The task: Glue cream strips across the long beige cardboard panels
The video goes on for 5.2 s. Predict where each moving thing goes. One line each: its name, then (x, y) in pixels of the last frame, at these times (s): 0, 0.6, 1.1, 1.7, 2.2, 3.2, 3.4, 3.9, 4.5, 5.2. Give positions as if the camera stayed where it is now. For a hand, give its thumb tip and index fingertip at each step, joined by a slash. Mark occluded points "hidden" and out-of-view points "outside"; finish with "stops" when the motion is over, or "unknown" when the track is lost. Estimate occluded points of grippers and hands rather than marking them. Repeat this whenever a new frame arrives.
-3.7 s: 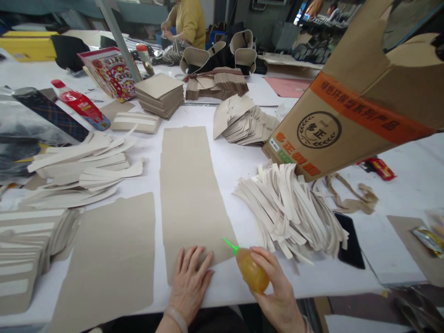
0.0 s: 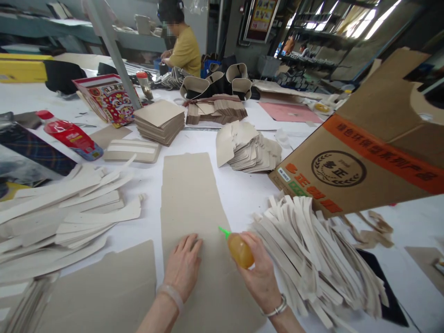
amber glue bottle with green nozzle: (240, 250) (245, 228) (233, 218) (229, 195) (222, 193) (218, 172) (221, 168) (212, 158) (205, 154) (185, 156)
left hand: (193, 257)/(202, 242) (194, 247)/(202, 235) (193, 231)/(199, 218) (188, 209)/(193, 198) (188, 206)/(194, 196) (188, 184)/(192, 177) (188, 184)/(192, 177) (187, 184)/(192, 177) (179, 181)/(184, 175) (169, 179)/(172, 174)
right hand: (243, 256)/(240, 237) (241, 232)/(251, 218) (236, 223)/(232, 207) (227, 200)/(233, 187) (227, 199)/(220, 184) (219, 176)/(218, 164) (218, 171)/(224, 162) (214, 161)/(212, 150) (202, 156)/(209, 148) (183, 161)/(187, 149)

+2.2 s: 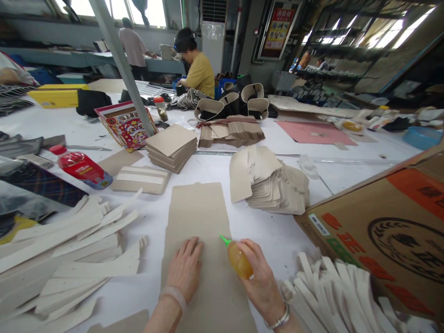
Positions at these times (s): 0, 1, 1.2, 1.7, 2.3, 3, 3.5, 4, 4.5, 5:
amber glue bottle with green nozzle: (239, 259) (233, 221) (236, 214) (226, 199) (218, 193) (195, 196) (195, 194) (190, 196) (200, 191) (192, 220)
left hand: (194, 263)/(202, 245) (196, 229)/(201, 217) (195, 229)/(201, 217) (195, 230)/(201, 217) (186, 225)/(192, 214) (174, 223)/(178, 214) (174, 223)/(178, 214) (173, 223)/(178, 214) (170, 228)/(175, 219) (167, 251)/(172, 238)
right hand: (245, 266)/(236, 246) (234, 226)/(233, 211) (233, 218)/(241, 205) (228, 203)/(226, 190) (214, 196)/(223, 185) (192, 201)/(197, 187) (192, 200)/(197, 186) (191, 202)/(189, 188) (196, 194)/(206, 186) (190, 226)/(193, 210)

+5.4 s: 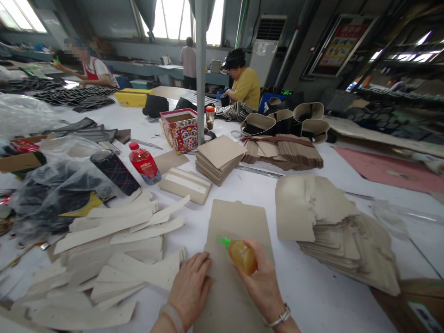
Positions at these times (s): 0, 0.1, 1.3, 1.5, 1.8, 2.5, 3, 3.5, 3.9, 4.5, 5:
amber glue bottle with green nozzle: (242, 255) (241, 249) (246, 288) (265, 305) outside outside outside outside outside outside outside
left hand: (208, 280)/(214, 264) (208, 281)/(214, 264) outside/(212, 314) outside outside outside outside outside outside outside outside
right hand: (239, 261)/(243, 241) (238, 256)/(247, 238) (244, 299)/(254, 273) (266, 316)/(273, 289) outside/(275, 328) outside outside outside outside outside outside

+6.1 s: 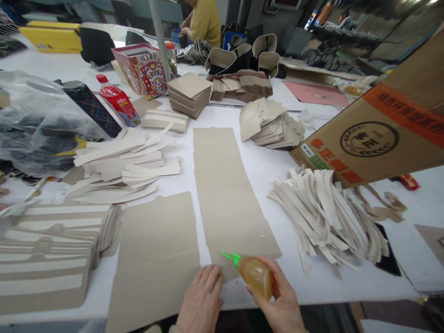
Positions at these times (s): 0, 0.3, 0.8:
amber glue bottle with green nozzle: (255, 275) (255, 284) (249, 275)
left hand: (222, 299)/(226, 280) (221, 301)/(227, 280) (215, 325)/(216, 301)

